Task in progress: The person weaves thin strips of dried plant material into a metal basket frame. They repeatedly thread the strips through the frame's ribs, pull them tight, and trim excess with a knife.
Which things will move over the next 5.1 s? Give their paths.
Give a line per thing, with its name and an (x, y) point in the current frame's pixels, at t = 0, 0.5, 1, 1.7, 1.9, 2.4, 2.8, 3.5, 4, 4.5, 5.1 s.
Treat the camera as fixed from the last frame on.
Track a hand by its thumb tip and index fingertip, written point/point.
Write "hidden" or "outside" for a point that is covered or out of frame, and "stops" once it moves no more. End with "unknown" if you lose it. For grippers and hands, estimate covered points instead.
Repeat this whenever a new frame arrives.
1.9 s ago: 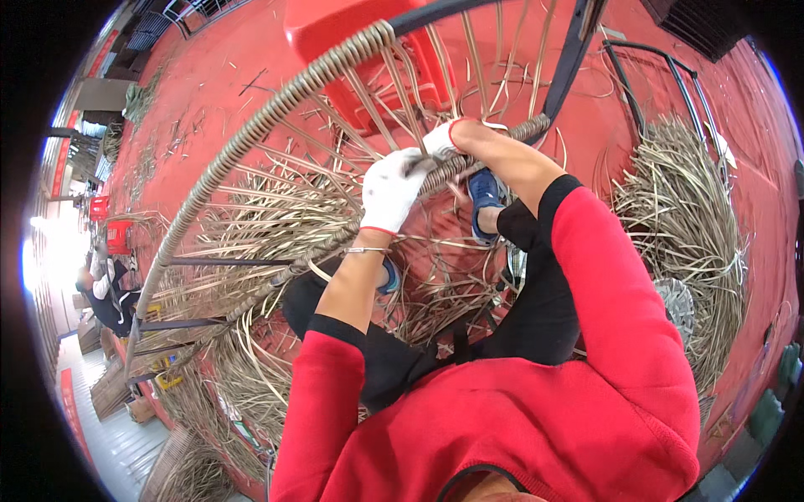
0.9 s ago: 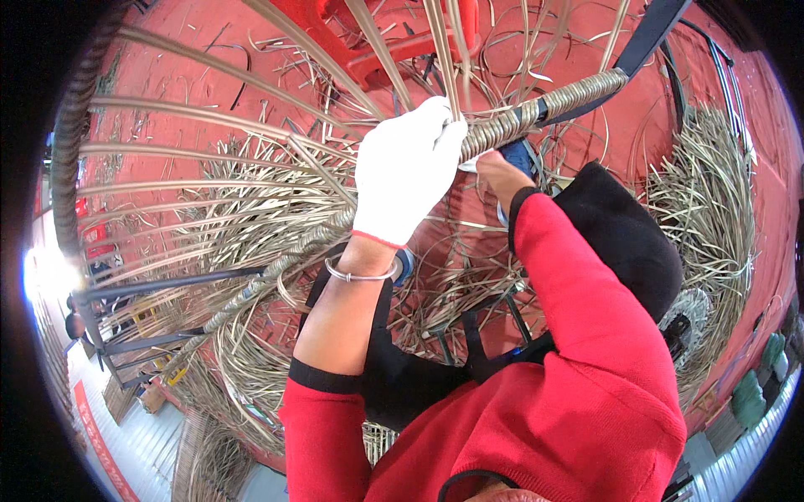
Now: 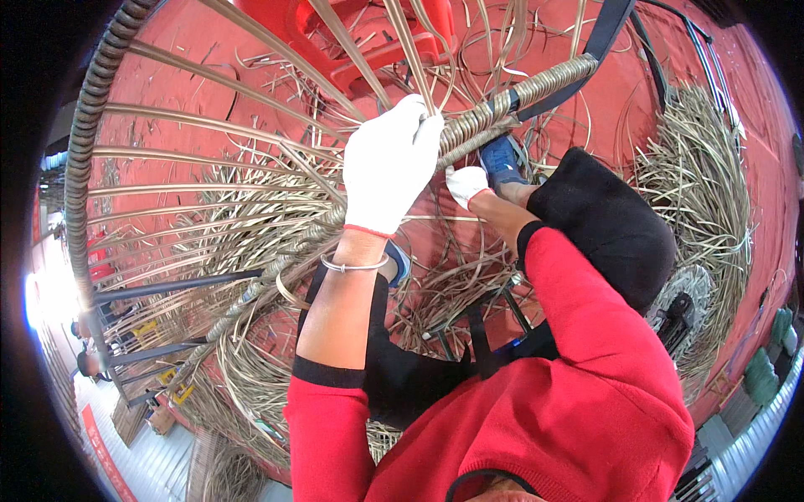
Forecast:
tan weaving strip: (415, 63) (411, 67) (405, 47) (448, 78) (439, 58) (407, 50) (425, 103) (432, 130) (443, 106) (444, 125) (448, 132)
metal basket frame: (270, 176) (272, 165) (261, 179) (286, 231) (280, 227) (258, 197) (252, 192) (250, 194) (254, 202) (258, 203) (266, 211)
left hand: (438, 120)/(426, 123) (437, 121)/(430, 119) (444, 133)/(428, 130) (467, 206)/(434, 174) (474, 188)/(428, 169) (466, 158)/(436, 130) (446, 139)/(435, 125) (451, 150)/(436, 125) (460, 157)/(438, 116) (458, 160)/(444, 127) (456, 174)/(442, 148)
right hand: (448, 176)/(453, 180) (446, 180)/(447, 183) (456, 183)/(459, 183) (477, 173)/(474, 166) (450, 144)/(453, 138) (439, 98)/(446, 80) (462, 141)/(464, 121) (432, 133)/(433, 131) (413, 107)/(402, 99) (419, 131)/(416, 120) (447, 139)/(448, 134)

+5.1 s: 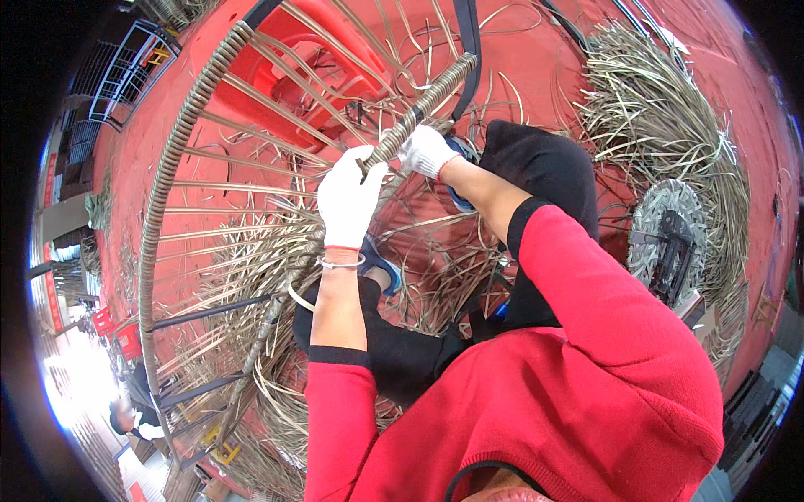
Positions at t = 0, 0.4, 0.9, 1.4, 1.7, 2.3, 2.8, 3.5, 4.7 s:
black staple gun: (672, 255) (672, 255) (672, 255) (672, 255) (674, 238) (680, 233) (444, 204) (435, 202) (670, 225)
tan weaving strip: (382, 144) (380, 148) (391, 166) (390, 165) (387, 164) (385, 162) (383, 161) (381, 157) (394, 163)
metal basket frame: (258, 223) (261, 229) (255, 218) (258, 222) (258, 221) (252, 229) (258, 237) (259, 242) (284, 240)
left hand: (383, 167)/(369, 152) (385, 168)/(370, 152) (378, 163)/(366, 141) (376, 145)/(377, 140) (369, 136)/(370, 135) (372, 126)/(370, 128) (376, 127)/(376, 138) (372, 122)/(376, 135) (432, 183)/(390, 140)
right hand: (392, 153)/(393, 149) (379, 151)/(375, 148) (390, 174)/(397, 170) (445, 127)/(435, 138) (650, 213)/(671, 197) (664, 226)/(668, 226) (452, 223)/(450, 193) (447, 213)/(441, 192) (657, 229)/(675, 224)

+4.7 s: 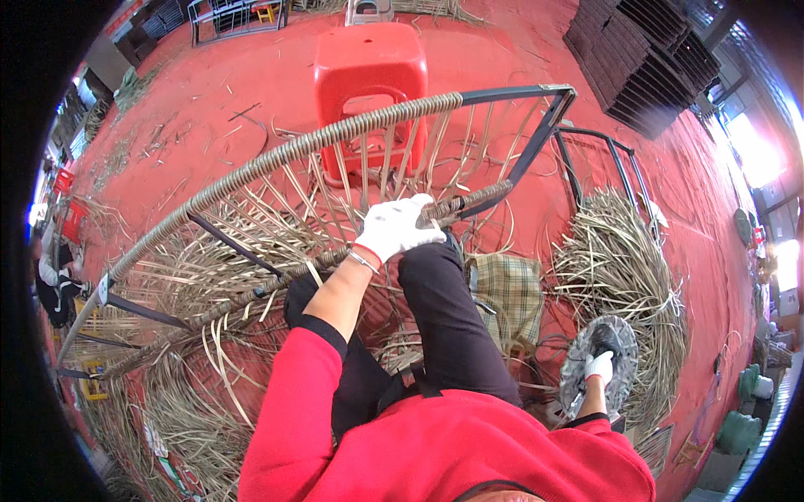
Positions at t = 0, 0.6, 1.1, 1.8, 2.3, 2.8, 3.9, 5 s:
tan weaving strip: (421, 213) (448, 135) (445, 142) (447, 76) (548, 70) (459, 133) (618, 124) (532, 152)
metal basket frame: (308, 220) (293, 231) (295, 233) (298, 224) (295, 215) (337, 207) (340, 201) (359, 200)
left hand: (441, 239)/(424, 198) (449, 132)/(464, 96) (440, 120)/(449, 97) (456, 122)/(443, 94) (458, 117)/(451, 99) (453, 100)/(441, 118) (469, 93)/(442, 110) (473, 116)/(454, 107)
right hand: (591, 354)/(609, 353) (436, 122)/(433, 111) (451, 131)/(454, 122) (436, 75)/(456, 71) (620, 86)/(612, 78) (549, 187)/(552, 153) (518, 110)/(496, 124) (609, 211)/(579, 229)

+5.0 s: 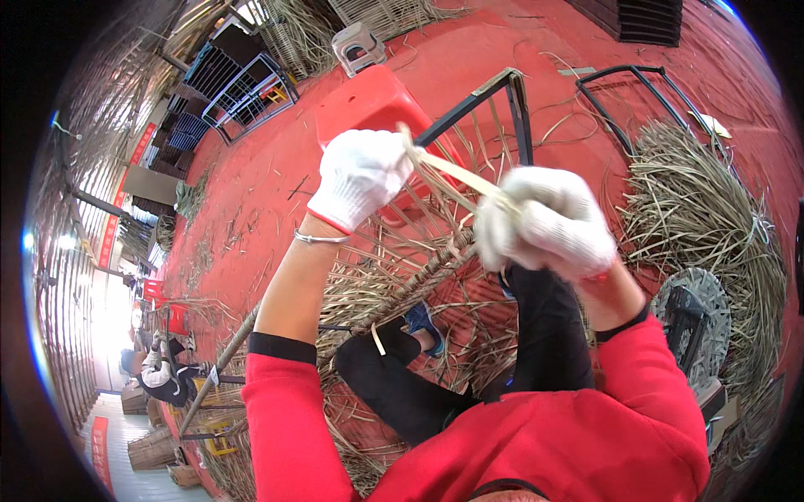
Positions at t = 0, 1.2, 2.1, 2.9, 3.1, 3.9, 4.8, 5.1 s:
tan weaving strip: (459, 173) (490, 123) (450, 124) (415, 163) (405, 156) (421, 180) (420, 160) (420, 161)
metal basket frame: (352, 270) (363, 251) (353, 253) (365, 247) (367, 244) (360, 256) (351, 258) (343, 262)
left hand: (417, 154)/(398, 156) (406, 175)/(401, 183) (405, 133)/(402, 149) (409, 158)/(401, 174) (395, 149)/(387, 150) (405, 162)/(398, 140) (403, 152)/(400, 128) (426, 225)/(422, 206)
right hand: (524, 217)/(508, 245) (399, 167)/(396, 152) (553, 273)/(530, 310) (410, 167)/(406, 162) (419, 172)/(417, 171) (423, 182)/(421, 178) (437, 181)/(436, 179) (452, 215)/(452, 215)

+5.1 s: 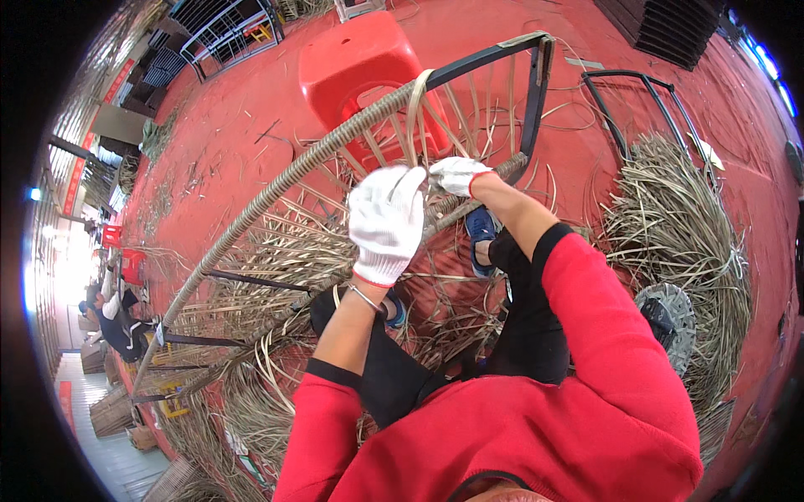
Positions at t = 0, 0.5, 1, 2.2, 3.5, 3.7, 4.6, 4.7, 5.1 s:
tan weaving strip: (415, 119) (388, 133) (376, 106) (452, 224) (441, 229) (439, 236) (436, 178) (430, 173) (436, 198)
metal basket frame: (314, 226) (318, 219) (308, 189) (326, 170) (339, 171) (342, 171) (315, 206) (309, 209) (317, 217)
left hand: (415, 193)/(416, 171) (443, 189)/(437, 184) (422, 166)/(414, 170) (424, 164)/(418, 169) (429, 172)/(426, 175) (429, 172)/(425, 174) (424, 179)/(427, 174) (423, 178)/(427, 169) (442, 200)/(428, 184)
right hand: (435, 182)/(435, 182) (451, 194)/(453, 191) (430, 155)/(428, 151) (447, 228)/(449, 230) (450, 244)/(454, 243) (451, 246)/(455, 248) (451, 196)/(455, 194) (442, 188)/(444, 184) (431, 183)/(434, 178)

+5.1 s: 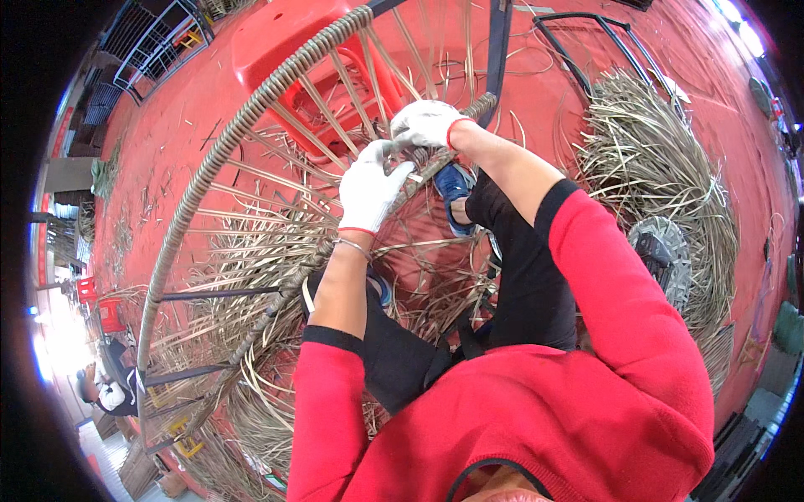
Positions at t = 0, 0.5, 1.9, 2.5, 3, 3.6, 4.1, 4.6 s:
black staple gun: (655, 257) (655, 257) (655, 257) (649, 263) (610, 197) (441, 169) (443, 172) (436, 178)
tan weaving strip: (404, 163) (396, 140) (393, 149) (390, 167) (388, 158) stops
metal basket frame: (276, 213) (283, 210) (264, 182) (265, 192) (261, 197) (258, 198) stops
left hand: (413, 164)/(394, 149) (424, 167)/(404, 155) (386, 129)/(380, 122) (389, 122)/(387, 125) stops
right hand: (396, 147)/(398, 141) (403, 132)/(412, 122) (395, 118)/(403, 135) (638, 274)/(662, 269) (590, 224)/(598, 220) (438, 200)/(442, 191) (439, 201)/(442, 189) (440, 199)/(438, 169)

